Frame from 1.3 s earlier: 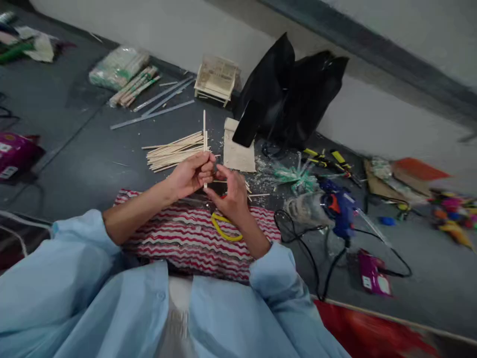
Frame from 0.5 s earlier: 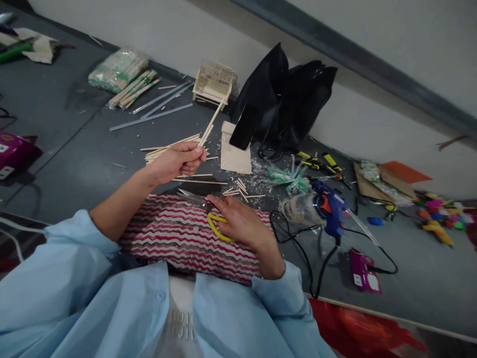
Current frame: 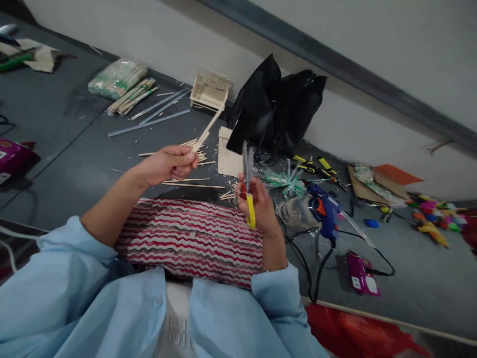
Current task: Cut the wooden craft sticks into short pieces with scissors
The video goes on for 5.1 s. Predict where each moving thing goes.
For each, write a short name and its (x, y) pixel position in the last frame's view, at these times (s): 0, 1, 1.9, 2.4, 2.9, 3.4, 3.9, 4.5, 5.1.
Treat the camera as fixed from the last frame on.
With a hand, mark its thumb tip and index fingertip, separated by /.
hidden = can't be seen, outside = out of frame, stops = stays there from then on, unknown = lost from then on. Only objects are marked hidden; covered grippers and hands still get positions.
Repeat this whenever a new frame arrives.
scissors with yellow and red handles: (248, 191) (236, 198) (237, 196) (232, 200) (231, 202) (229, 201) (227, 199) (227, 201) (258, 192)
short wooden stick: (199, 145) (214, 184) (215, 181) (215, 183) (213, 180) (211, 178) (210, 177) (210, 175) (217, 188)
long wooden stick: (206, 130) (225, 179) (227, 173) (227, 174) (225, 176) (223, 174) (222, 173) (213, 187) (223, 193)
left hand: (198, 155)/(193, 166) (208, 192)/(200, 202) (206, 181)/(211, 176) (208, 181)/(217, 175) (211, 180)/(216, 179) (211, 179)/(215, 179) (212, 178)/(212, 181) (215, 178)/(208, 186) (217, 192)/(211, 198)
right hand: (238, 198)/(239, 176) (226, 204)/(224, 187) (228, 197)/(227, 190) (224, 201)/(222, 191) (225, 204)/(221, 193) (223, 202)/(219, 184) (223, 207)/(218, 187) (223, 208)/(218, 189) (242, 185)/(244, 178)

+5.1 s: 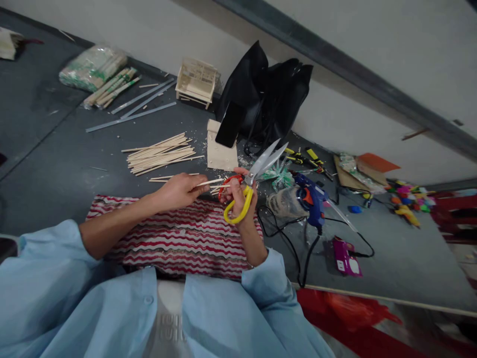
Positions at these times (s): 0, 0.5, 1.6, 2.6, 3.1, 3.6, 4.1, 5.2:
scissors with yellow and red handles: (248, 185) (250, 184) (247, 184) (222, 193) stops
short wooden stick: (208, 183) (206, 181) (202, 177) (191, 169) stops
long wooden stick: (215, 187) (210, 191) (202, 182) (199, 177) hidden hidden hidden hidden
left hand: (208, 186)/(202, 193) (213, 191)/(218, 191) (207, 185)/(210, 184) (207, 178)/(201, 187) (206, 182)/(206, 184) (204, 184)/(206, 183) (206, 182)/(201, 188) (203, 184)/(204, 188)
right hand: (233, 179)/(235, 171) (234, 180)/(237, 171) (231, 182)/(234, 173) (217, 194)/(213, 178) (218, 197)/(212, 178) (218, 198)/(210, 176) (221, 200)/(211, 182) (218, 199)/(209, 180)

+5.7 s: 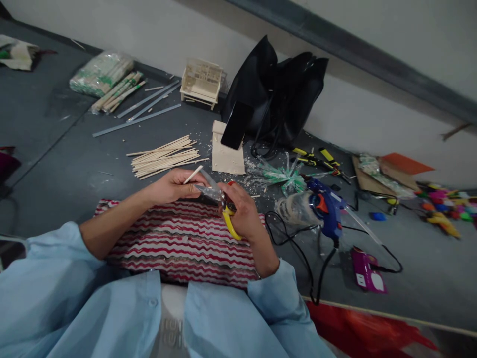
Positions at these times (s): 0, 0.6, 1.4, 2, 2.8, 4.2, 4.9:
scissors with yellow and red handles: (224, 201) (226, 197) (244, 188) (243, 187) (241, 186) hidden (214, 202)
short wooden stick: (192, 176) (192, 172) (190, 159) (193, 167) hidden (213, 193) (193, 170)
long wooden stick: hidden hidden (197, 185) (197, 185) (197, 185) (204, 204) (194, 164)
left hand: (206, 191)/(205, 191) (208, 185)/(206, 191) (187, 166)/(182, 169) (185, 176)/(181, 175) (188, 167)/(187, 171) (216, 198)/(216, 206) (198, 164)/(203, 163)
right hand: (223, 205)/(213, 185) (226, 202)/(217, 184) (239, 187)/(238, 174) (238, 187)/(236, 174) (235, 186)/(235, 174) unknown

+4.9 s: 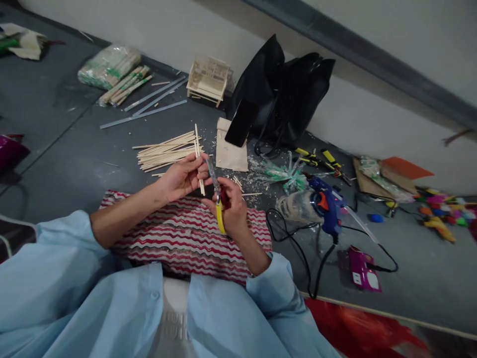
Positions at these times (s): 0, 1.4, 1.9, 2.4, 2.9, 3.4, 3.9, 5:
scissors with yellow and red handles: (218, 197) (233, 188) (234, 189) (233, 190) stops
short wooden stick: (198, 165) (202, 157) (211, 167) (212, 169) (213, 170) (214, 168) (215, 171) (213, 174)
long wooden stick: (199, 159) (206, 149) (223, 161) (225, 166) (226, 166) (227, 167) stops
left hand: (204, 160)/(208, 158) (211, 161)/(209, 166) (209, 175)/(210, 177) (207, 176)/(210, 179) (203, 176)/(210, 177) (209, 171)/(207, 173) (208, 174)/(205, 177) (209, 175)/(209, 174)
right hand: (203, 200)/(217, 180) (220, 188)/(229, 174) (222, 189)/(226, 178) (222, 192)/(224, 180) (223, 192)/(224, 184) (226, 192)/(226, 187) stops

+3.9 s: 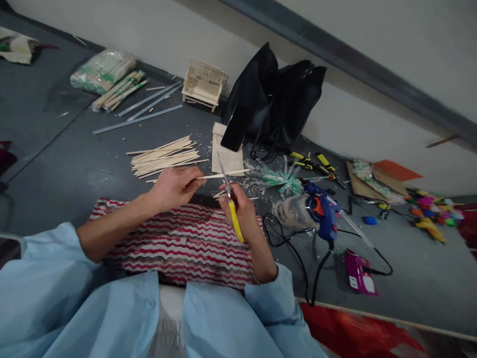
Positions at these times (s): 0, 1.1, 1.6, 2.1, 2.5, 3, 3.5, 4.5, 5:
scissors with yellow and red handles: (230, 197) (230, 198) (240, 193) (240, 194) (240, 195) (237, 193) (233, 192) (246, 190) (231, 197)
short wooden stick: (210, 177) (209, 180) (206, 177) (208, 186) (211, 190) (209, 190) (209, 191) (201, 175) (197, 175)
long wooden stick: (223, 175) (224, 175) (220, 172) (215, 185) (214, 193) (212, 193) (211, 194) (213, 179) (210, 175)
left hand: (204, 179)/(201, 183) (204, 181)/(205, 180) (201, 177)/(203, 175) (201, 184)/(203, 184) (203, 189)/(203, 190) (202, 189)/(199, 191) (201, 189)/(195, 192) (210, 181)/(208, 186) (210, 180)/(212, 176)
right hand: (221, 197)/(221, 191) (223, 197)/(222, 191) (227, 190)/(233, 180) unknown

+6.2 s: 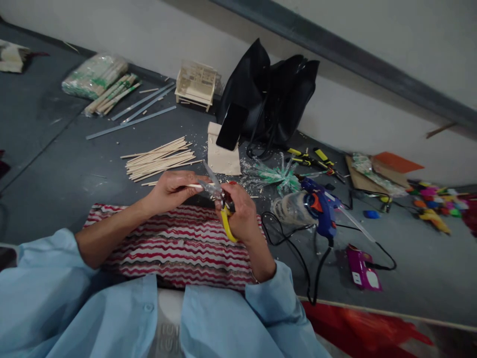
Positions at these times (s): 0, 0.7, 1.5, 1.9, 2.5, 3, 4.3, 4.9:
scissors with yellow and red handles: (223, 201) (223, 201) (229, 198) (222, 201) (222, 201) (234, 196) (222, 201) (239, 191)
short wooden stick: (192, 186) (192, 185) (191, 182) (190, 184) (191, 184) (191, 179) (191, 182) (188, 171)
long wooden stick: hidden hidden (204, 182) (204, 182) (204, 182) (204, 182) hidden (187, 178)
left hand: (203, 188)/(209, 189) (204, 188)/(205, 192) (202, 186)/(208, 183) (201, 188)/(209, 188) (201, 188)/(205, 189) (202, 185)/(204, 185) (204, 190)/(203, 192) (182, 178)/(178, 176)
right hand: (219, 201)/(216, 187) (219, 202)/(215, 186) (224, 197)/(222, 183) (219, 203)/(215, 188) (219, 204)/(214, 189) (228, 195)/(225, 184) (221, 204)/(214, 189) (236, 189)/(236, 177)

